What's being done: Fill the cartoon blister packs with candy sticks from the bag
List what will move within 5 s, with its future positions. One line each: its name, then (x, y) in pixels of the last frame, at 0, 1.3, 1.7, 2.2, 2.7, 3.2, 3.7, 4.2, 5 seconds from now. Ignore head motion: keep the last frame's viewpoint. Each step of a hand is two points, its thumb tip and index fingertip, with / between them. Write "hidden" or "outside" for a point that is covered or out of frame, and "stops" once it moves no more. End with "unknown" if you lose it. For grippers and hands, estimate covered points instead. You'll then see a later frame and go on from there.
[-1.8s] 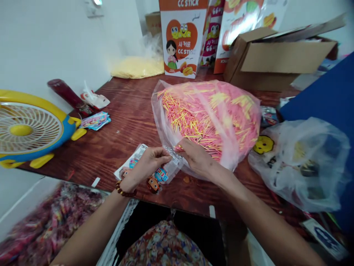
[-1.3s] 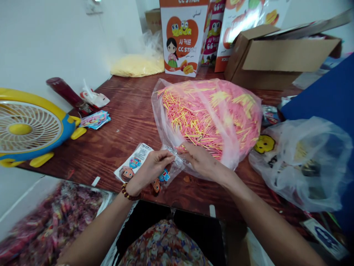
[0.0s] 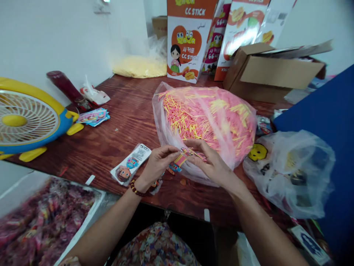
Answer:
clear cartoon candy pouch: (175, 164) (159, 171) stops
clear cartoon candy pouch: (131, 164) (131, 164) (140, 157) (133, 162) (132, 162) (133, 160) (153, 162) (185, 162) (180, 166)
bunch of pink and yellow candy sticks: (181, 158) (164, 161) (164, 161) (164, 161) (164, 161) (164, 161) (164, 161) hidden hidden
bunch of pink and yellow candy sticks: hidden hidden hidden hidden hidden (200, 147) (201, 148) (197, 146) (211, 141)
left hand: (179, 154)/(180, 154) (141, 151)/(138, 145) (139, 153)/(135, 148) (134, 149)/(133, 148) (131, 147)/(130, 147) (136, 145)/(132, 141) (153, 149)/(149, 148) (189, 156)/(190, 159) (180, 154)/(175, 155)
right hand: (187, 158)/(183, 147) (208, 146)/(207, 144) (208, 143)/(206, 144) (207, 133)/(207, 137) (202, 137)/(207, 143) (199, 143)/(201, 147) (198, 144)/(197, 144) (193, 144)/(193, 144) (206, 141)/(208, 144)

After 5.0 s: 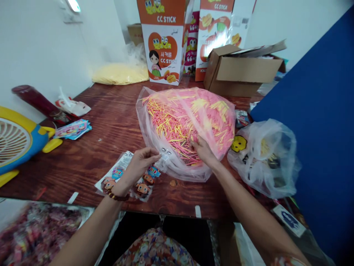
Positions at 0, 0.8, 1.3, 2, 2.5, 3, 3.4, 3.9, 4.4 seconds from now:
clear cartoon candy pouch: (155, 168) (145, 175) (150, 175) (158, 179) (161, 174) (162, 172) (165, 166) (156, 168) (157, 163)
bunch of pink and yellow candy sticks: (194, 139) (190, 151) (190, 149) (174, 153) (183, 145) (172, 157) (169, 160) (161, 159) (160, 157)
left hand: (163, 156)/(160, 158) (153, 158)/(149, 160) (158, 159)/(154, 161) (168, 162)/(165, 170) (167, 162)/(169, 166) (168, 158)/(170, 160) (167, 155)/(168, 156) (156, 153)/(159, 154) (157, 150)/(160, 151)
right hand: (189, 140)/(191, 142) (187, 154)/(187, 154) (185, 150)/(187, 149) (171, 156)/(176, 159) (183, 138)/(179, 138) (174, 152)/(170, 140) (182, 150)/(178, 146) (182, 155)/(182, 157) (185, 141)/(183, 132)

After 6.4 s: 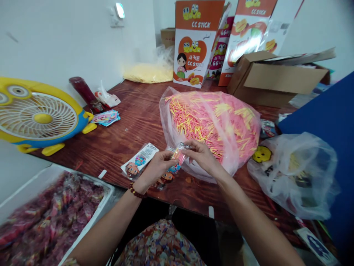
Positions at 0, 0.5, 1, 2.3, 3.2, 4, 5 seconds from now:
clear cartoon candy pouch: (174, 164) (170, 161) (168, 175) stops
clear cartoon candy pouch: (139, 161) (139, 161) (139, 161) (141, 161) (140, 157) (144, 153) (180, 168)
bunch of pink and yellow candy sticks: (179, 156) (172, 157) (171, 158) (171, 158) (171, 158) (171, 158) hidden
bunch of pink and yellow candy sticks: hidden hidden hidden hidden (205, 159) (210, 155) (207, 146)
left hand: (182, 160)/(180, 162) (166, 163)/(165, 152) (161, 159)/(160, 148) (144, 147)/(143, 146) (143, 144)/(142, 143) (151, 142)/(147, 142) (189, 159)/(188, 165)
right hand: (182, 150)/(182, 147) (177, 152)/(175, 148) (221, 160)/(218, 160) (216, 150)/(213, 150) (209, 160)/(205, 159) (207, 150)/(208, 149) (208, 139)/(205, 139)

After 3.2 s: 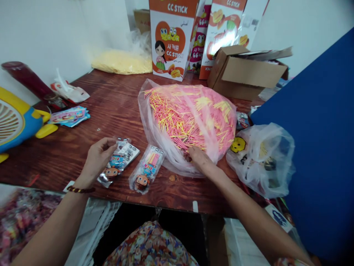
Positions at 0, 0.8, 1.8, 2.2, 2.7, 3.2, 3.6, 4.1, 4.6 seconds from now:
clear cartoon candy pouch: (115, 162) (118, 158) (160, 171) (164, 167) (166, 157) (165, 156) (158, 156) (149, 160) (147, 168)
bunch of pink and yellow candy sticks: (188, 155) (191, 151) (186, 144) (177, 150) (171, 152) (170, 147) (161, 150) (153, 154) (153, 156)
left hand: (118, 146)/(118, 145) (125, 145)/(121, 145) (169, 159)/(169, 166) (170, 154)/(172, 156) (168, 148)/(169, 149) (166, 147)/(169, 144) (164, 159)/(163, 157) (151, 161)/(151, 159) (137, 160)/(135, 151)
right hand: (192, 156)/(188, 155) (188, 146)/(189, 145) (186, 137)/(184, 137) (177, 144)/(171, 139) (179, 149)/(178, 147) (177, 140)/(181, 143) (166, 148)/(169, 147) (159, 151)/(161, 154) (179, 143)/(178, 145)

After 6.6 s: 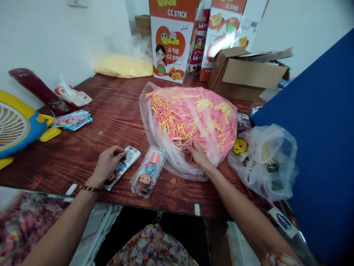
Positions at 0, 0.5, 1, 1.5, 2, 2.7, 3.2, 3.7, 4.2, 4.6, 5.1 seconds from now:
clear cartoon candy pouch: (120, 167) (119, 166) (119, 167) (117, 165) (116, 164) (115, 161) (162, 174) (163, 172) (166, 169) (168, 163) (165, 156)
bunch of pink candy sticks: hidden hidden hidden hidden hidden (189, 151) (180, 148) (196, 141) (189, 144) (174, 155) (167, 151)
left hand: (128, 152)/(125, 154) (124, 151)/(123, 151) (123, 151)/(122, 151) (119, 149)/(119, 149) (119, 149)/(118, 149) (123, 145)/(118, 144) (173, 158)/(170, 163) (171, 159)/(170, 165) (172, 155)/(173, 160) (174, 151)/(174, 152) (164, 147)/(167, 146)
right hand: (187, 145)/(188, 145) (193, 142)/(194, 138) (188, 146)/(189, 139) (195, 144)/(192, 140) (192, 151)/(188, 150) (186, 146)/(187, 146) (178, 152)/(178, 154) (191, 136)/(188, 137) (187, 141)/(183, 142) (176, 148)/(172, 134) (178, 147)/(179, 151)

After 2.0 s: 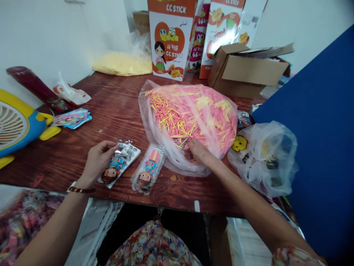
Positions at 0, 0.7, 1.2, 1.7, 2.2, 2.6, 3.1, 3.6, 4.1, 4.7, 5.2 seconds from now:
clear cartoon candy pouch: (116, 162) (115, 159) (162, 171) (162, 169) (165, 166) (168, 160) (164, 153) (152, 163) (161, 175) stops
clear cartoon candy pouch: hidden (114, 166) (114, 166) (114, 166) (114, 166) (114, 166) (114, 166) (114, 166) (114, 166) (114, 166) (123, 160)
bunch of pink candy sticks: hidden (188, 148) (179, 145) (196, 138) (189, 141) (173, 152) (166, 148) (154, 153) (161, 164) stops
left hand: (119, 147)/(117, 148) (122, 143)/(118, 141) (172, 156)/(169, 160) (170, 156)/(169, 162) (171, 153)/(172, 158) (173, 148)/(174, 149) (163, 144)/(166, 143) (149, 147)/(152, 150) (142, 153)/(143, 151) (129, 153)/(124, 149) (126, 151)/(123, 150)
right hand: (191, 148)/(187, 148) (186, 144)/(186, 144) (177, 149)/(177, 151) (190, 133)/(188, 134) (186, 138)/(182, 139) (176, 145)/(171, 131) (177, 143)/(178, 148) (163, 145)/(164, 149) (191, 142)/(189, 144) (202, 140)/(201, 140) (200, 138)/(200, 139)

